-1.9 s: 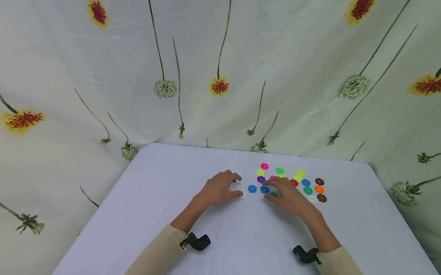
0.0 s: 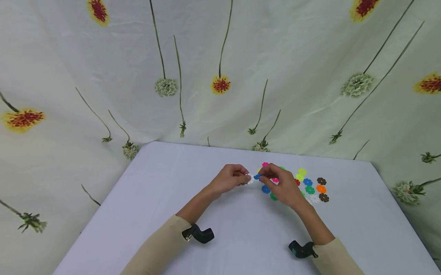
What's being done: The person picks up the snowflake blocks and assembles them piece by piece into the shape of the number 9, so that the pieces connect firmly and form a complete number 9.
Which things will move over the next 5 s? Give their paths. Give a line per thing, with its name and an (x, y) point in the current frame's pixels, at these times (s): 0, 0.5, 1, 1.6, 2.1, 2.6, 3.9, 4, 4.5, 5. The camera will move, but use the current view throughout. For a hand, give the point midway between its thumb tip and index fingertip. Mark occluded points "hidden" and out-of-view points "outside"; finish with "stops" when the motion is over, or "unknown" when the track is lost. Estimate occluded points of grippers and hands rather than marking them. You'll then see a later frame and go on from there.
white snowflake block: (249, 180) (251, 184) (251, 185) (249, 185) (250, 188) (245, 189) (247, 189) (248, 190) (247, 191) (248, 195)
blue snowflake block: (257, 177) (256, 180) (255, 182) (255, 183) (256, 182) (250, 182) (252, 183) (252, 184) (253, 186) (254, 190)
dark green snowflake block: (274, 196) (274, 196) (274, 196) (274, 196) (274, 196) (274, 196) (262, 182) (262, 182) (259, 183) (257, 186)
left hand: (242, 177) (242, 180) (241, 181) (244, 180) (244, 181) (239, 181) (242, 181) (242, 182) (243, 183) (244, 187)
right hand: (250, 177) (249, 179) (248, 180) (251, 185) (253, 181) (265, 191) (256, 181) (255, 182) (252, 183) (251, 187)

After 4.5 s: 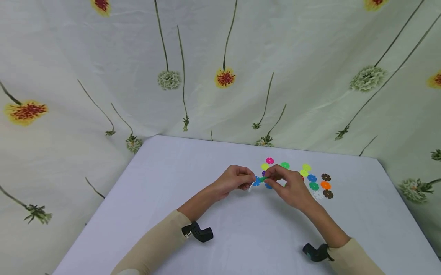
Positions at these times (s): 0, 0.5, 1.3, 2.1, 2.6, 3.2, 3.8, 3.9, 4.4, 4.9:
white snowflake block: (251, 187) (252, 191) (243, 192) (243, 192) (242, 191) (246, 193) (245, 194) (245, 195) (252, 198) (252, 202)
blue snowflake block: (256, 182) (257, 186) (246, 186) (247, 186) (246, 185) (249, 187) (250, 189) (251, 189) (252, 191) (251, 195)
dark green snowflake block: (263, 180) (261, 183) (251, 181) (251, 181) (251, 180) (254, 183) (255, 185) stops
yellow snowflake block: (265, 167) (265, 167) (265, 167) (265, 165) (266, 168) (263, 180) (262, 183) stops
left hand: (247, 179) (248, 183) (238, 183) (237, 183) (237, 182) (240, 184) (242, 185) (243, 186) (244, 184) (250, 181)
right hand: (256, 179) (255, 182) (258, 168) (257, 165) (259, 166) (255, 176) (253, 178) (253, 179) (256, 174) (256, 176)

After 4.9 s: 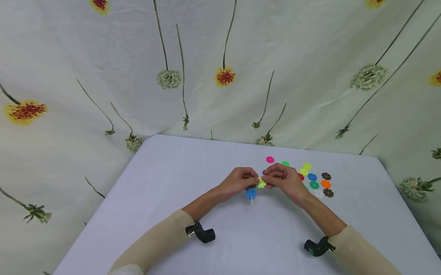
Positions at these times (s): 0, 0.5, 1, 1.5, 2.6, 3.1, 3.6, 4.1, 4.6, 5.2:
dark green snowflake block: (255, 187) (248, 189) (247, 189) (248, 190) (249, 191) stops
yellow snowflake block: (261, 183) (253, 184) (252, 184) stops
blue snowflake block: (270, 184) (270, 184) (269, 183) (266, 179) (259, 182) stops
yellow snowflake block: (300, 201) (300, 201) (300, 201) (300, 201) (300, 201) (300, 201) (300, 201) (300, 201) (299, 197) (276, 186)
left hand: (250, 180) (243, 182) (242, 183) (242, 183) (244, 183) (245, 184) (240, 184) stops
right hand: (256, 175) (260, 183) (260, 181) (258, 178) (251, 183) (253, 183) (274, 186) (290, 199) (288, 195) (269, 182)

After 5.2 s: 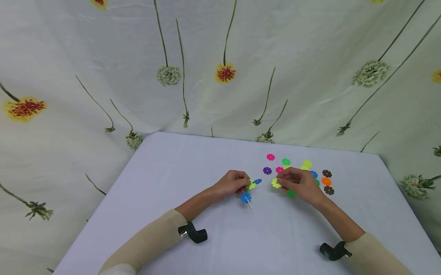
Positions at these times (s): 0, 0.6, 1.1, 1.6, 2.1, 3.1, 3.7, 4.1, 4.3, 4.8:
white snowflake block: (249, 205) (250, 205) (251, 207) (255, 210) (267, 214) (269, 219) (265, 217) stops
blue snowflake block: (246, 198) (247, 199) (248, 200) (251, 203) (261, 208) (262, 213) stops
dark green snowflake block: (248, 191) (249, 192) (250, 194) (253, 197) (261, 200) (258, 206) stops
yellow snowflake block: (252, 185) (253, 186) (255, 188) (257, 190) (260, 192) (254, 199) stops
blue snowflake block: (258, 181) (259, 183) (261, 185) (262, 186) (265, 186) (256, 191) stops
yellow snowflake block: (276, 183) (267, 181) (267, 183) (268, 184) (269, 182) (260, 185) stops
light green snowflake block: (291, 194) (291, 194) (291, 194) (291, 194) (291, 194) (291, 194) (291, 194) (291, 191) (292, 192) (282, 187)
left hand: (242, 184) (244, 185) (245, 186) (248, 188) (252, 186) (250, 184) stops
right hand: (269, 180) (260, 176) (259, 179) (261, 181) (262, 175) (272, 181) (281, 192) (281, 192) (281, 192) (272, 185)

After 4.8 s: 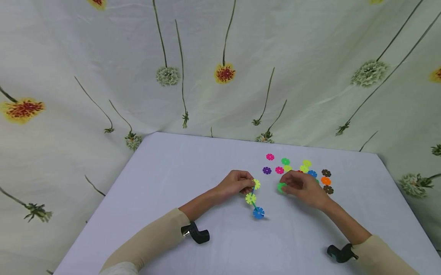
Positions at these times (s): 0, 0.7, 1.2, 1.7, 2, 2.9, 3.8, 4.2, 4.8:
light green snowflake block: (282, 187) (268, 182) (263, 183) (264, 185) (264, 186) (261, 181) (256, 182) stops
right hand: (272, 185) (258, 180) (255, 182) (257, 184) (257, 185) (257, 181) (258, 169) (257, 169) (260, 174)

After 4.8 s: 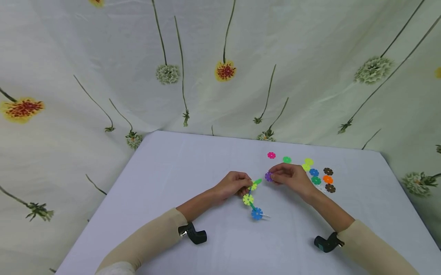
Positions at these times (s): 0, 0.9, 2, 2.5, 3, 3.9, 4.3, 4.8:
white snowflake block: (265, 216) (262, 219) (272, 213) (282, 217) (276, 218) (273, 221) stops
blue snowflake block: (256, 214) (255, 215) (264, 212) (275, 217) (269, 218) (265, 221) stops
dark green snowflake block: (252, 206) (251, 208) (259, 205) (268, 213) (262, 213) (258, 215) stops
yellow snowflake block: (248, 199) (248, 200) (254, 199) (261, 208) (255, 208) (251, 211) stops
blue snowflake block: (250, 192) (250, 193) (254, 191) (259, 200) (252, 201) stops
yellow snowflake block: (254, 186) (255, 188) (256, 184) (256, 191) (250, 192) stops
light green snowflake block: (258, 181) (259, 184) (260, 179) (260, 184) (254, 185) stops
purple snowflake block: (269, 176) (266, 182) (265, 176) (265, 180) (259, 181) stops
pink snowflake block: (271, 155) (271, 155) (271, 155) (271, 155) (271, 155) (272, 155) (270, 155) (266, 162)
left hand: (243, 184) (246, 186) (247, 183) (252, 178) (247, 180) stops
right hand: (262, 173) (258, 178) (261, 173) (259, 176) (262, 167) (263, 154) (263, 153) (260, 160)

